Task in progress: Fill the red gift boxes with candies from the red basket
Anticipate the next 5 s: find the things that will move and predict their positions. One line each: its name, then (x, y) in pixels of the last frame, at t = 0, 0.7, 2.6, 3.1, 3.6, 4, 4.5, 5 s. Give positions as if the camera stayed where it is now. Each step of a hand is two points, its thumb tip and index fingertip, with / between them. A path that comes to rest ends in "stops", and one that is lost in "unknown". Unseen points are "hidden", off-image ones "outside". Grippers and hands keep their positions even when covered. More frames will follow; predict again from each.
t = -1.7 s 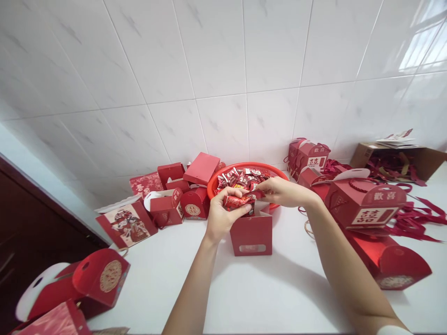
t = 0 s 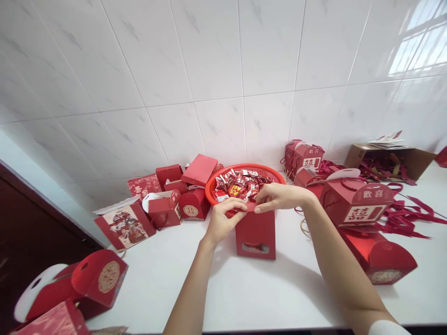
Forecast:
red gift box with rope handle and gold emblem: (81, 286) (81, 286) (81, 286) (81, 286) (129, 261) (215, 236) (224, 244) (225, 248)
left hand: (248, 211)/(248, 212) (245, 210)/(245, 212) (231, 205)/(238, 206) (233, 207)/(240, 209) (241, 211)/(248, 213) (289, 309)/(306, 285) (224, 220)/(230, 222) (222, 221)/(218, 239)
right hand: (254, 212)/(269, 212) (258, 214)/(263, 213) (332, 137)/(328, 133) (121, 262)/(70, 263) (149, 240)/(143, 251) (231, 219)/(225, 224) (245, 230)/(236, 239) (246, 254)/(223, 221)

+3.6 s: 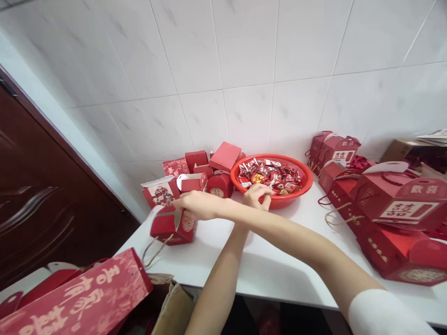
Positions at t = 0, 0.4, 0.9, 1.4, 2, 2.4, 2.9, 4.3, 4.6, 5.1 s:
red gift box with rope handle and gold emblem: (172, 224) (245, 213) (252, 220) (254, 224) stops
long gold snack packet: hidden hidden hidden hidden hidden (277, 169) (259, 166) (258, 181) (256, 180) (255, 184)
left hand: (267, 195)/(275, 197) (320, 279)/(338, 262) (252, 200)/(258, 203) (252, 200)/(246, 217) (255, 194)/(252, 206) (263, 175)/(259, 176) (255, 172)/(259, 170) (252, 177)/(247, 167) (251, 178)/(248, 171) (245, 170)/(245, 166)
right hand: (188, 210)/(184, 217) (260, 200)/(255, 203) (272, 211)/(263, 219) (273, 232)/(250, 202) (293, 178)/(293, 181) (288, 163)/(287, 165) (276, 171)/(276, 174) (281, 164)/(285, 165) (281, 166)/(284, 166) (271, 178)/(272, 180)

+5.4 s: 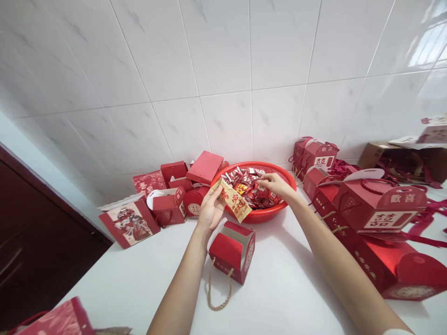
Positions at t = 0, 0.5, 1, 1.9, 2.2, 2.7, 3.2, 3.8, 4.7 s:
long gold snack packet: (235, 200) (233, 202) (172, 257) (209, 287) (208, 289) (203, 267) (239, 226) (243, 244) (241, 241)
dark red snack packet with white label: hidden (265, 180) (245, 246) (244, 230) (237, 251) (240, 249) stops
left hand: (223, 186)/(221, 178) (223, 185)/(222, 183) (183, 216)/(188, 219) (212, 243)/(215, 256) (212, 245)/(215, 257) (208, 225)/(210, 232) (245, 217)/(246, 209) (230, 245)/(234, 234) (233, 255)/(227, 220)
right hand: (255, 183)/(258, 185) (263, 164)/(265, 171) (236, 230)/(242, 236) (228, 222)/(237, 227) (226, 239)/(231, 243) (242, 231)/(239, 225) (257, 238)/(249, 233) (255, 241)/(247, 239) (245, 229)/(237, 226)

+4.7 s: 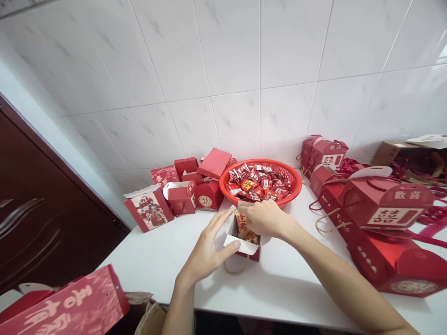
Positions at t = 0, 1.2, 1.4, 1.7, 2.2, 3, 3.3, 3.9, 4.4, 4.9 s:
long gold snack packet: (246, 230) hidden hidden hidden hidden (249, 241) (252, 244) (254, 244) (257, 235) hidden
left hand: (238, 239)/(234, 209) (239, 227)/(236, 207) (238, 226)/(235, 205) (237, 225)/(238, 213) (238, 225)/(242, 208) (227, 245)/(239, 225) (229, 254)/(236, 217) (231, 254)/(238, 217) (236, 254)/(241, 218) (245, 230)/(238, 207)
right hand: (250, 219)/(242, 216) (261, 221)/(255, 222) (261, 229)/(260, 226) (261, 235)/(249, 220) (260, 232)/(251, 224) (253, 222)/(244, 226) (255, 223)/(249, 226) (258, 231)/(252, 237) (263, 223)/(258, 219) (256, 238)/(268, 236)

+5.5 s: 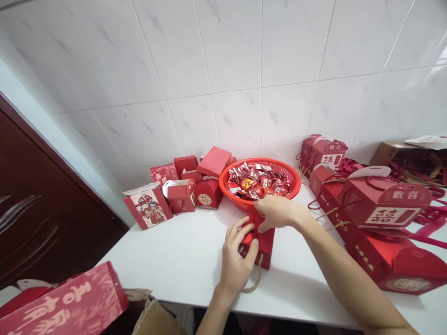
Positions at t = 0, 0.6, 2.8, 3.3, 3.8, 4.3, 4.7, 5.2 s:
red gift box with rope handle and gold emblem: (256, 242) (262, 241) (427, 223) stops
red gift box with rounded flaps and white interior: (207, 194) (207, 194) (207, 194) (209, 193) (218, 226) (238, 231) (239, 230) (243, 237)
left hand: (253, 238)/(255, 226) (238, 243)/(235, 221) (253, 244)/(257, 242) (209, 183)/(207, 177) (216, 213)/(215, 216) (221, 232)/(231, 238) (223, 238)/(231, 215) (227, 246)/(226, 222)
right hand: (262, 230)/(261, 220) (253, 251)/(253, 224) (402, 180)/(402, 178) (299, 175)/(289, 171) (234, 210)/(226, 201) (243, 230)/(255, 233) (253, 237)/(246, 227) (244, 259)/(250, 227)

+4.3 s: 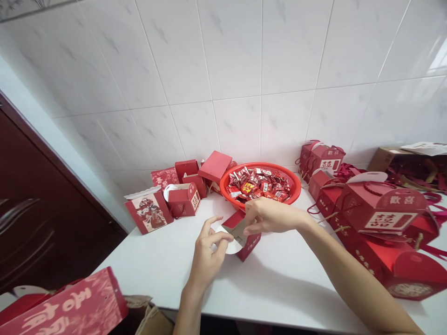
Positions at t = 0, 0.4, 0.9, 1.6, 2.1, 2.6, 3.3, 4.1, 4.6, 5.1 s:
red gift box with rounded flaps and white interior: (240, 235) (240, 234) (245, 241) (260, 251) (263, 240) stops
small red wrapped candy: hidden hidden hidden hidden hidden (250, 185) (240, 180) (241, 178) (235, 179) (240, 176)
red and orange candy packet: hidden hidden hidden hidden hidden hidden hidden (257, 181) (248, 177) (256, 175)
left hand: (223, 236)/(233, 243) (225, 242)/(233, 219) (228, 250)/(227, 226) (246, 243)/(242, 224) (243, 219)/(244, 212) (248, 189)/(249, 182) (243, 180)/(239, 184) (247, 179)/(242, 178) (247, 172)/(245, 171) (252, 177)/(248, 174)
right hand: (244, 235)/(257, 237) (255, 242)/(247, 231) (246, 264)/(251, 231) (281, 242)/(280, 231) (263, 196)/(272, 204) (252, 192)/(255, 193) (260, 202)/(257, 194) (258, 179)/(259, 174) (257, 188)/(247, 182) (257, 180)/(258, 177)

